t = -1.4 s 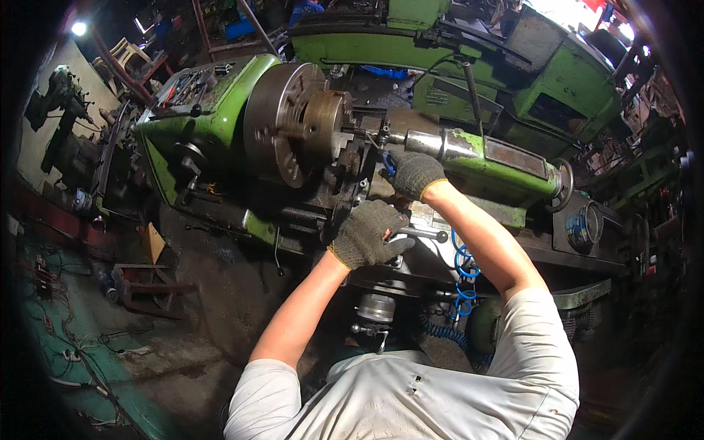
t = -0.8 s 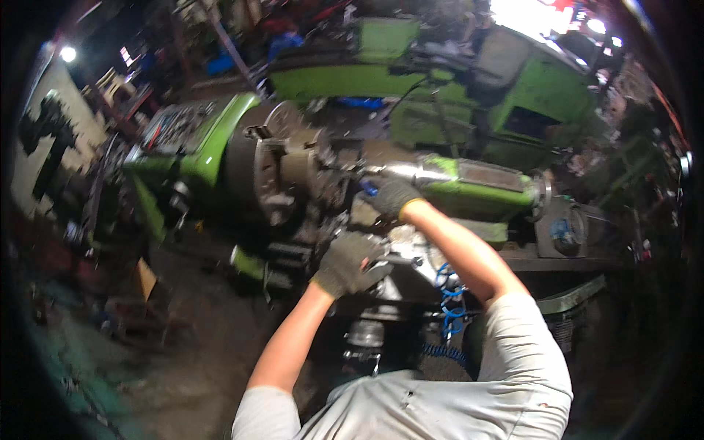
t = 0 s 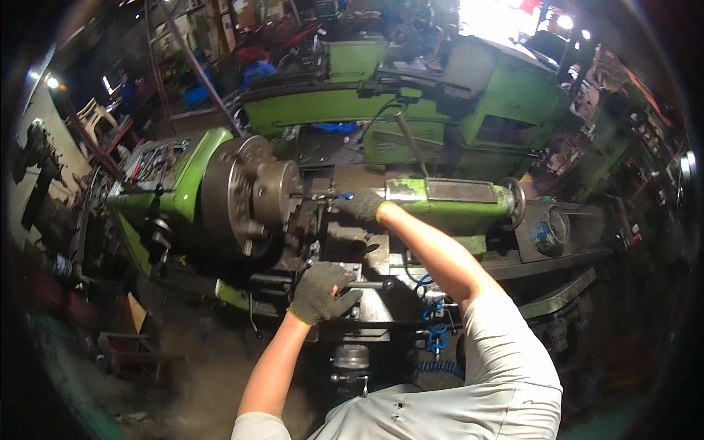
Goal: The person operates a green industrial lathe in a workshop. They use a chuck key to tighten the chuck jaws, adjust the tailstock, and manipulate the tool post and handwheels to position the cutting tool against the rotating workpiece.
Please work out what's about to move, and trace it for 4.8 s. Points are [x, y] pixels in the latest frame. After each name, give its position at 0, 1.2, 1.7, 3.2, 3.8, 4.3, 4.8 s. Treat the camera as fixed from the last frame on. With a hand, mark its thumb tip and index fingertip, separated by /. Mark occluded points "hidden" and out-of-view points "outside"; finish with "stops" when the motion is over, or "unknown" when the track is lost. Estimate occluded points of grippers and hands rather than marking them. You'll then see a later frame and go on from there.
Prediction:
blue air blow gun with long nozzle: [345, 198] [336, 222] [334, 226] [385, 265] [361, 276] stops
small yellow-handled brush: hidden hidden hidden [349, 254] [355, 245] [359, 239] [329, 188]
left hand: [360, 292]/[352, 277] [362, 292]/[355, 277] [359, 292]/[355, 277] [288, 384]/[282, 381] [290, 359]/[285, 361] [264, 340]/[259, 341] [246, 329]/[255, 330]
right hand: [335, 209]/[336, 207] [338, 228]/[343, 213] [342, 239]/[347, 216] [378, 274]/[395, 249] [371, 248]/[372, 241] [383, 240]/[379, 233] [345, 183]/[344, 180]

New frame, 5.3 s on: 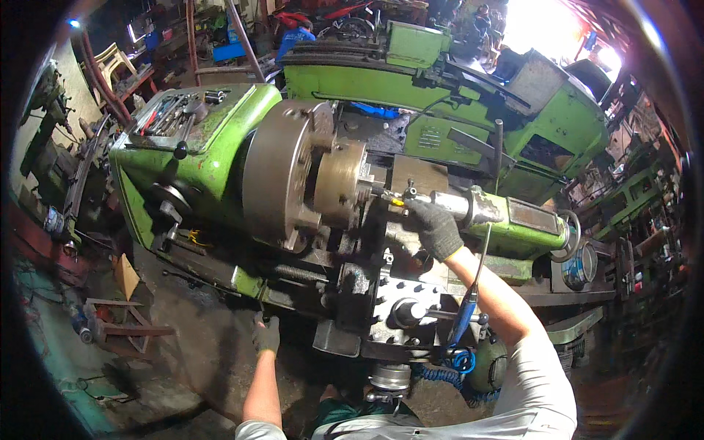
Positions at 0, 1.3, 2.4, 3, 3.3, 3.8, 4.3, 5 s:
small yellow-handled brush: [394, 200] [426, 257] [398, 188] [398, 179] [399, 188] [399, 203] [423, 254] [403, 191]
left hand: [275, 316]/[259, 311] [296, 369]/[289, 366] [299, 373]/[294, 371] [295, 374]/[291, 374] [297, 375]/[293, 376] [299, 368]/[295, 367] [300, 373]/[296, 373] [301, 369]/[296, 367]
right hand: [413, 223]/[407, 202] [439, 264]/[437, 250] [417, 185]/[414, 180] [411, 174]/[411, 173] [415, 192]/[414, 186] [417, 228]/[414, 208] [433, 266]/[433, 253] [424, 199]/[420, 191]

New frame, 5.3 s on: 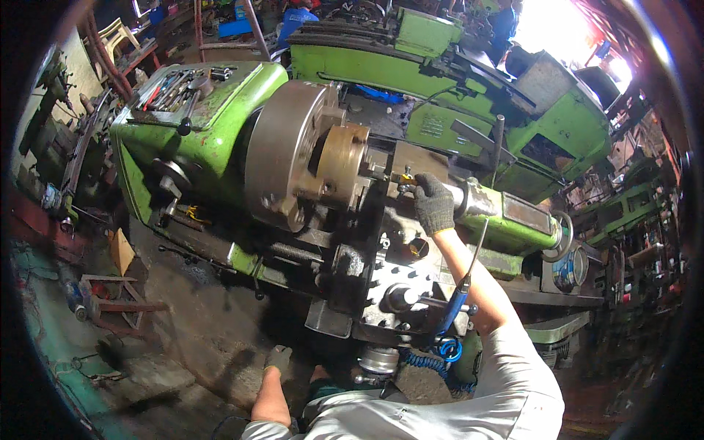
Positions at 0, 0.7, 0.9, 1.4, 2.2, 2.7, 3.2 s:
small yellow-handled brush: [404, 179] [404, 171] [412, 183] [418, 212] [424, 251] stops
left hand: [291, 349]/[287, 349] [292, 347]/[287, 347] [291, 347]/[288, 346] [289, 350]/[285, 349] [290, 354]/[287, 353] [280, 337]/[275, 336] [286, 343]/[281, 343]
right hand: [417, 184]/[417, 177] [412, 162]/[415, 161] [426, 189]/[428, 181] [435, 240]/[440, 230] [474, 273]/[482, 259] [427, 398]/[431, 396] [403, 384]/[405, 381]

